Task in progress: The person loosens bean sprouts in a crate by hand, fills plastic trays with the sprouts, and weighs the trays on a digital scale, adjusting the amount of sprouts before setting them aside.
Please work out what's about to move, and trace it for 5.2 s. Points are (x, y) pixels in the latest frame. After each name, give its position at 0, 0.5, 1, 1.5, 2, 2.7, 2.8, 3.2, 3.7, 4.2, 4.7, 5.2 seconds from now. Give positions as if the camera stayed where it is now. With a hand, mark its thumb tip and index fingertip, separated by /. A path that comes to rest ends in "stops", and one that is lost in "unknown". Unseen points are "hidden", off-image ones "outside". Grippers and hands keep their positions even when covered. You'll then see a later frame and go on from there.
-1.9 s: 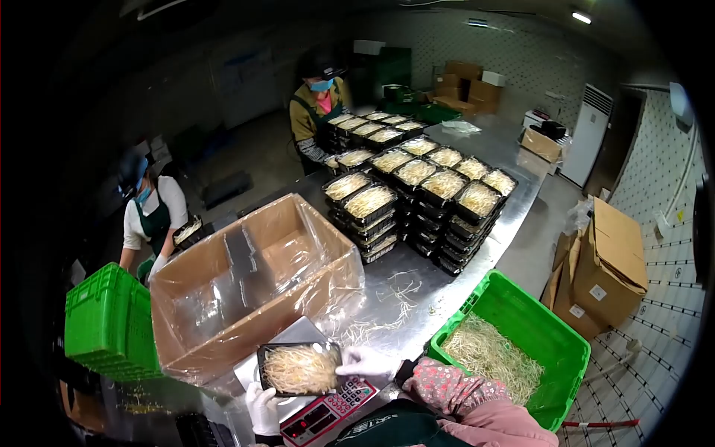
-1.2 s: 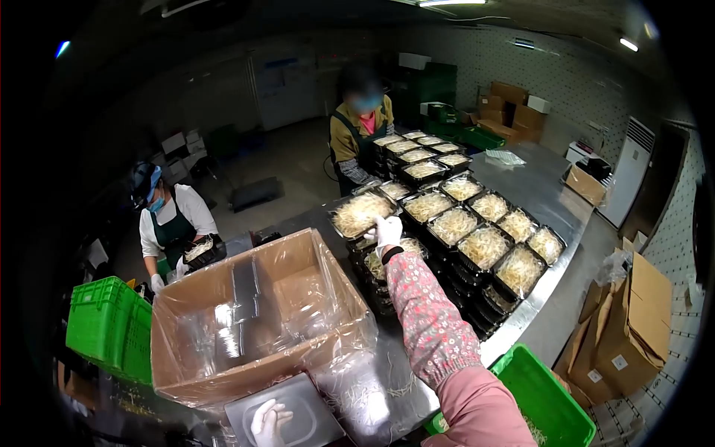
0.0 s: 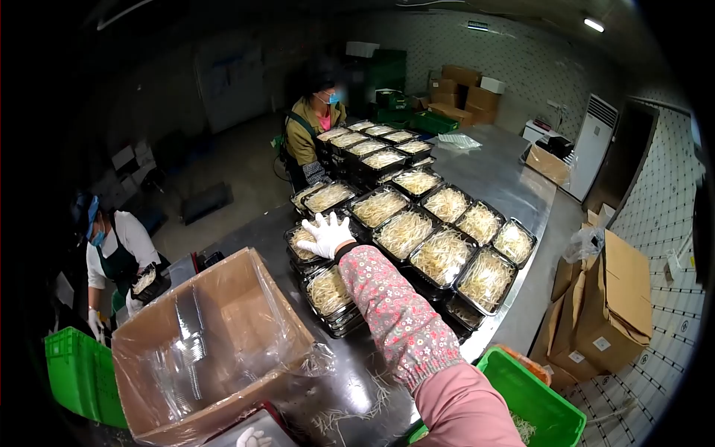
black plastic tray: hidden hidden hidden outside (222, 431) (369, 402) stops
bunch of bean sprouts: hidden hidden hidden hidden hidden hidden (485, 434) (461, 424) (494, 425) (491, 424) (469, 425) (490, 426)
left hand: (252, 442)/(240, 433) outside unknown
right hand: (297, 245)/(305, 220) (289, 258)/(292, 228) unknown

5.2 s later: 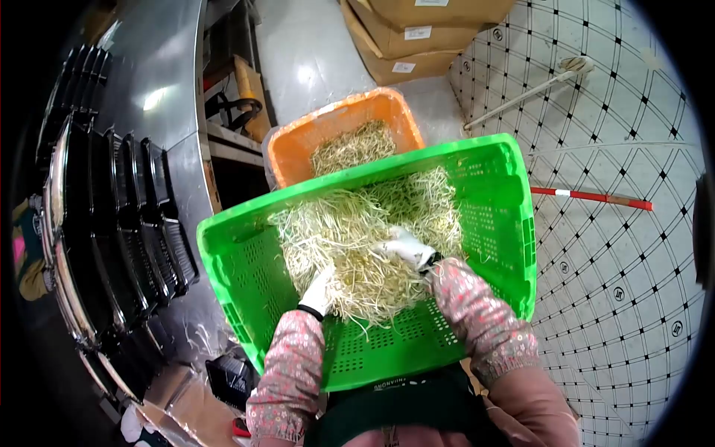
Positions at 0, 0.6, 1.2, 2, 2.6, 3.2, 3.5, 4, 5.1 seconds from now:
bunch of bean sprouts: (355, 259) (368, 248) (374, 251) (372, 256) (380, 248) (374, 257) (393, 255) (380, 252) (373, 259)
left hand: (328, 271)/(332, 261) (359, 254)/(354, 243) (339, 242)/(336, 241) (380, 282)/(380, 273) (375, 271)/(359, 230) (362, 287)/(346, 273) (359, 299)/(368, 278) (333, 312)/(327, 294) (232, 401)/(235, 396)
right hand: (375, 248)/(368, 236) (369, 239)/(386, 219) (398, 218)/(411, 211) (371, 231)/(374, 213) (403, 255)/(376, 222) (404, 248)/(389, 223) (412, 234)/(414, 211) (383, 253)/(393, 217) (390, 268)/(376, 224)

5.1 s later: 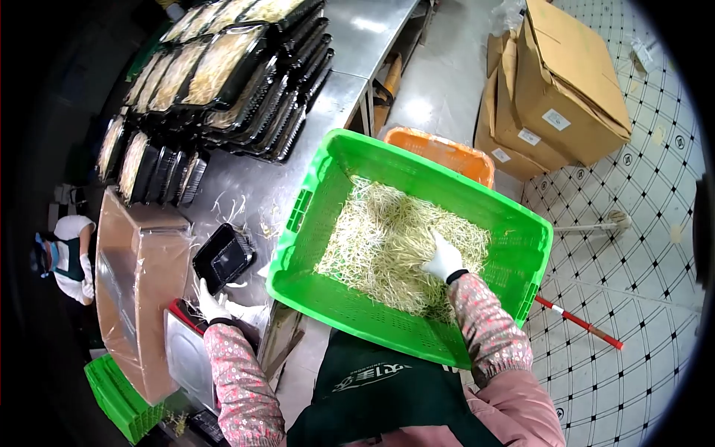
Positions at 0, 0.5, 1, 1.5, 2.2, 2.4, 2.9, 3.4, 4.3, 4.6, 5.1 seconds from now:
black plastic tray: (223, 257) (201, 271) (147, 355) (166, 372) (165, 369) (167, 369) (165, 376) (165, 376) (168, 367) (170, 364) (168, 370)
bunch of bean sprouts: (416, 251) (361, 249) (142, 361) (162, 366) (166, 363) (167, 364) (161, 382) (161, 382) (167, 364) (167, 364) (166, 375)
small clump of bean sprouts: hidden hidden hidden hidden hidden (173, 330) (154, 299) (191, 267) (201, 304) stops
left hand: (201, 280)/(204, 280) (177, 296)/(169, 288) (150, 357)/(131, 345) (171, 368)/(155, 360) (173, 367)/(162, 359) (178, 366)/(166, 358) (166, 392)/(155, 384) (157, 377)/(140, 373) (179, 367)/(161, 353) (181, 368)/(160, 355) (194, 402)/(167, 396)
right hand: (422, 266)/(434, 230) (379, 271)/(390, 209) (153, 349)/(141, 341) (181, 369)/(163, 358) (171, 338)/(170, 331) (168, 338)/(166, 328) (157, 297)/(153, 289) (200, 267)/(193, 260) (179, 341)/(175, 333) (139, 344)/(138, 338) (163, 358)/(152, 354)

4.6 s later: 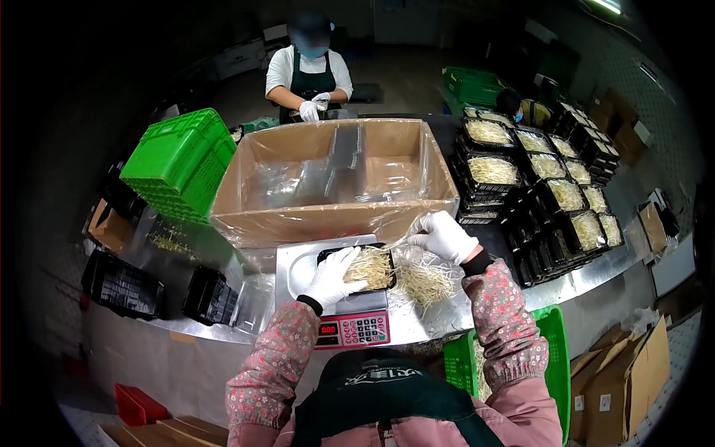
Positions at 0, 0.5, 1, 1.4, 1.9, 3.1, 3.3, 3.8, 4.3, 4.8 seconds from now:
black plastic tray: (357, 269) (354, 270) (355, 267) (302, 264) (316, 287) (345, 268) stops
clear plastic lid: hidden hidden hidden hidden hidden (261, 291) (264, 274) (287, 280) (260, 275) (267, 286)
bunch of bean sprouts: (365, 269) (352, 271) (356, 266) (310, 263) (324, 287) (347, 268) (342, 271) stops
left hand: (363, 285)/(356, 252) (327, 310)/(298, 267) (365, 276)/(360, 254) (317, 271)/(302, 253) (331, 304)/(312, 268) (321, 265)/(312, 247) (259, 267)/(267, 257) (254, 266)/(252, 247) (243, 281)/(234, 270) (273, 287)/(262, 273)
right hand: (408, 242)/(408, 237) (377, 265)/(366, 247) (352, 260)/(360, 256) (340, 291)/(338, 275) (347, 267)/(339, 244) (381, 195)/(384, 194) (379, 176)/(381, 172) (372, 254)/(365, 230) (371, 245)/(371, 242) (374, 240)/(370, 220)

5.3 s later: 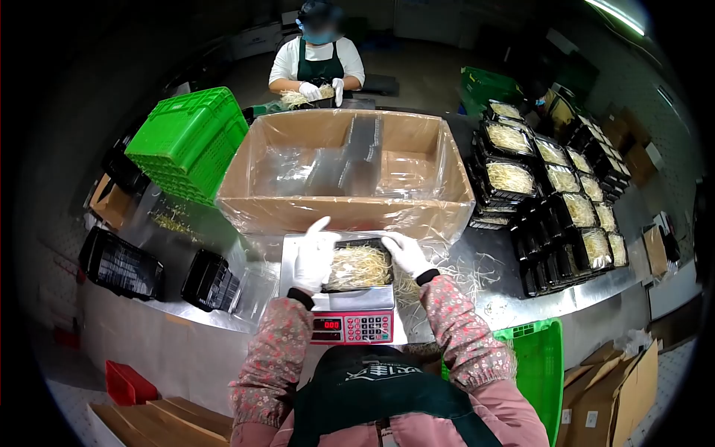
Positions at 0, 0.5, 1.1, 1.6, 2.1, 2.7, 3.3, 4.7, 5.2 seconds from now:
clear plastic lid: (350, 261) (260, 263) (258, 281) (261, 283) (245, 284) (266, 270) (351, 260) (350, 267) (351, 267)
left hand: (330, 240)/(326, 221) (266, 252)/(263, 242) (228, 277)/(223, 266) (228, 291)/(223, 277) (213, 302)/(207, 288) (258, 282)/(252, 267) (312, 236)/(318, 222) (317, 253)/(319, 250) (322, 290)/(319, 288)
right hand: (387, 239)/(385, 232) (401, 260)/(402, 255) (424, 247)/(427, 242) (440, 277)/(444, 274) (398, 245)/(397, 239) (392, 245)/(390, 214) (371, 276)/(377, 251) (372, 239)/(373, 243) (382, 279)/(392, 279)

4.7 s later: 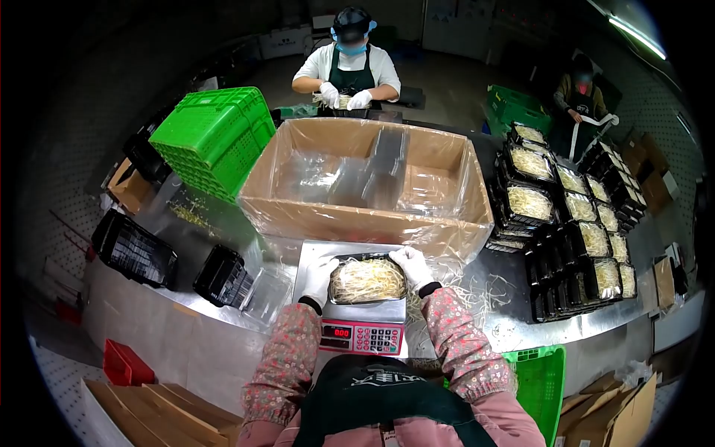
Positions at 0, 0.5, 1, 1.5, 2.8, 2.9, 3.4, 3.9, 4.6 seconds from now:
black plastic tray: (366, 279) (367, 280) (364, 277) (373, 287) (546, 195) (545, 192) stops
black plastic tray: (223, 277) (223, 277) (223, 277) (223, 277) (223, 277) (223, 277) (223, 277) (220, 277) (277, 206)
clear plastic lid: (366, 278) (367, 278) (364, 275) (376, 286) (547, 193) (546, 190) stops
bunch of bean sprouts: (366, 280) (367, 281) (362, 279) (375, 290) (547, 195) (546, 192) stops
left hand: (335, 262)/(337, 258) (337, 298)/(334, 296) (358, 293)/(376, 303) (360, 299)/(361, 308) (393, 291)/(397, 292) (388, 292)/(392, 293) (289, 303)/(278, 293) (224, 292)/(223, 290) (277, 240)/(273, 235)
right hand: (390, 253)/(390, 256) (397, 293)/(406, 294) (347, 257)/(357, 234) (381, 270)/(380, 270) (527, 190)/(535, 179) (527, 188)/(535, 178) (550, 188)/(557, 178) (429, 267)/(428, 251) (382, 281)/(402, 262)

